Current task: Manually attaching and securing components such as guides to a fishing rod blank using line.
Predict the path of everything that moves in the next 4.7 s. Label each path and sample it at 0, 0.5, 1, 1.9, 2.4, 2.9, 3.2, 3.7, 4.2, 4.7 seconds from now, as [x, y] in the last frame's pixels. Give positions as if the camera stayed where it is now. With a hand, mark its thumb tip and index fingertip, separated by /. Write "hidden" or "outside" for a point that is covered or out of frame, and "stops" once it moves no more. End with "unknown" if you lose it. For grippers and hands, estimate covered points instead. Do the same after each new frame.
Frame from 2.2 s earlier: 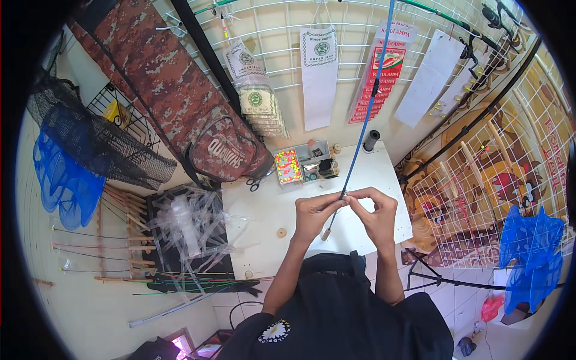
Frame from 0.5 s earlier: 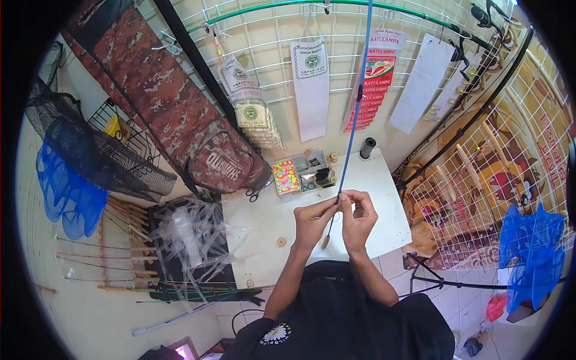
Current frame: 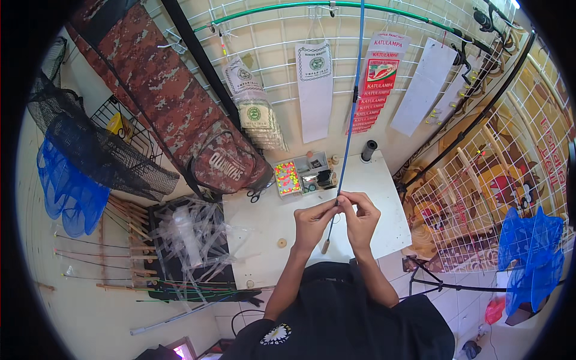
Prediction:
thin blue fishing rod with wooden handle: [351, 126] [356, 129] [361, 126] [361, 119] [360, 118] [364, 118] [362, 116] [357, 114] [389, 126] [360, 161]
right hand: [341, 198]/[342, 190] [342, 200]/[344, 195] [344, 196]/[343, 194] [369, 125]/[370, 116] [369, 121]/[370, 122] [372, 115]/[373, 116] [371, 112]/[375, 100] [368, 101]/[369, 93] [416, 102]/[417, 97] [399, 143]/[396, 140]

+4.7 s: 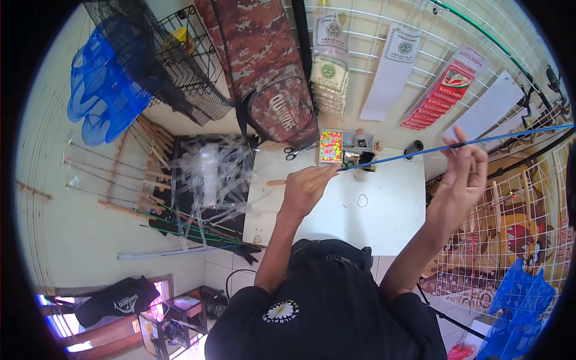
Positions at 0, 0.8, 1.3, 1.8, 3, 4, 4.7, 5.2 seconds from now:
thin blue fishing rod with wooden handle: [423, 152] [412, 187] [416, 177] [409, 171] [412, 185] [375, 187] [387, 193] [422, 193]
left hand: [330, 176]/[338, 166] [279, 180]/[279, 178] [254, 178]/[245, 166] [231, 180]/[228, 176] [250, 191]/[246, 185] [275, 192]/[274, 189] [342, 207]/[345, 193] [330, 211]/[347, 194]
right hand: [467, 149]/[464, 146] [474, 191]/[472, 192] [492, 184]/[484, 194] [490, 176]/[482, 186] [491, 191]/[485, 198] [411, 188]/[410, 190] [415, 193]/[415, 196] [446, 194]/[445, 195]

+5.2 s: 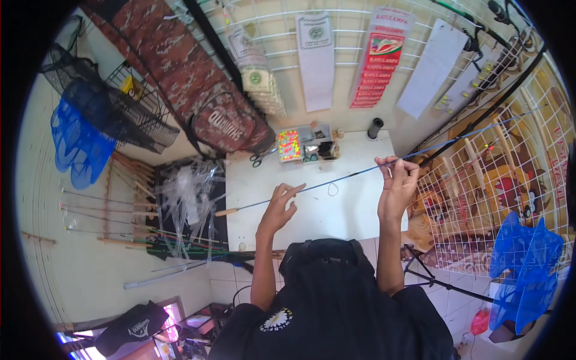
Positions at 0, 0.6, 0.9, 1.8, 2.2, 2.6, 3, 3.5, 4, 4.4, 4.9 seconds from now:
thin blue fishing rod with wooden handle: [376, 167] [403, 163] [413, 166] [434, 158] [436, 160] stops
left hand: [293, 206]/[305, 186] [288, 207]/[308, 182] [289, 206]/[308, 184] [406, 170]/[409, 165] stops
right hand: [400, 162]/[399, 163] [440, 156]/[438, 157] [444, 158]/[443, 160] [445, 160]/[443, 159] [448, 161]/[449, 157] [454, 161]/[455, 157] [450, 162]/[450, 156] [452, 163]/[450, 156] [452, 161]/[451, 154] [455, 160]/[455, 152] [457, 159]/[457, 157]

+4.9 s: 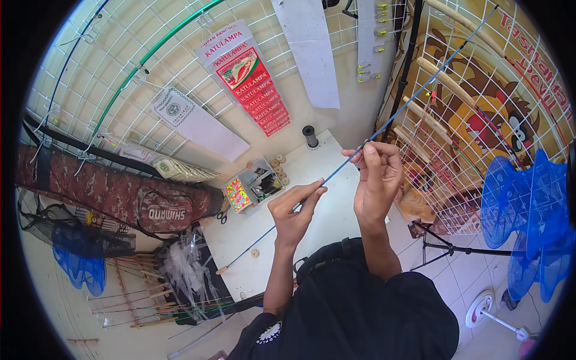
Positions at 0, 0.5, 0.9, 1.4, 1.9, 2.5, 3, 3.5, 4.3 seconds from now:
thin blue fishing rod with wooden handle: [350, 158] [353, 156] [324, 189] [328, 196] [317, 197] [292, 184] [296, 185] [294, 187] [309, 172]
left hand: [320, 190]/[320, 181] [323, 191]/[321, 179] [249, 225]/[240, 222] [245, 251]/[246, 255] [230, 254]/[227, 255] [199, 265]/[202, 263] [213, 251]/[200, 258] [288, 199]/[284, 191] [285, 200]/[283, 194]
right hand: [369, 149]/[368, 146] [380, 138]/[376, 136] [392, 131]/[390, 129] [399, 126]/[396, 124] [399, 126]/[394, 127] [317, 156]/[316, 156] [314, 164]/[314, 166] [311, 173]/[312, 174] [354, 142]/[350, 144]

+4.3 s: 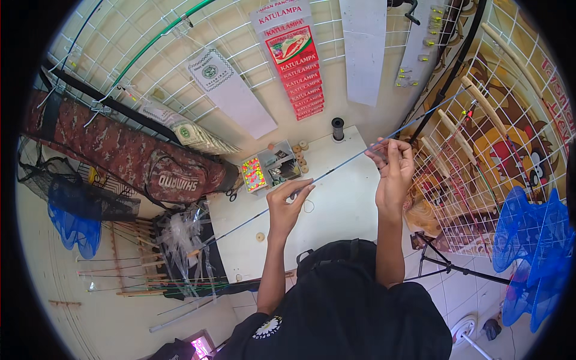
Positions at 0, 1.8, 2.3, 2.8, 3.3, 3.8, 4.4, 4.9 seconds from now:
left hand: [311, 188]/[310, 181] [303, 191]/[305, 186] [303, 192]/[304, 187] [300, 193]/[302, 187] stops
right hand: [394, 143]/[389, 144] [410, 133]/[412, 128] [405, 131]/[417, 125] [405, 127]/[414, 121] [413, 128]/[413, 125] [415, 128]/[412, 127] [401, 132]/[406, 124] [402, 131]/[405, 124]

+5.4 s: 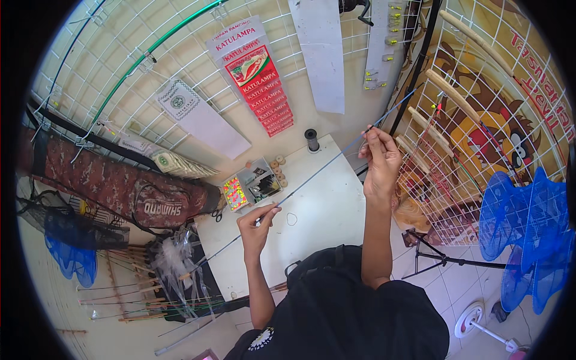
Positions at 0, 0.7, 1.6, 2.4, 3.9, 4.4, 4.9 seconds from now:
thin blue fishing rod with wooden handle: [317, 171] [319, 176] [330, 172] [330, 171] [335, 176] stops
right hand: [372, 134]/[370, 131] [389, 126]/[386, 127] [426, 102]/[425, 99] [427, 105]/[427, 102] [431, 105]/[435, 100] [431, 101]/[431, 99] [430, 105]/[430, 105]

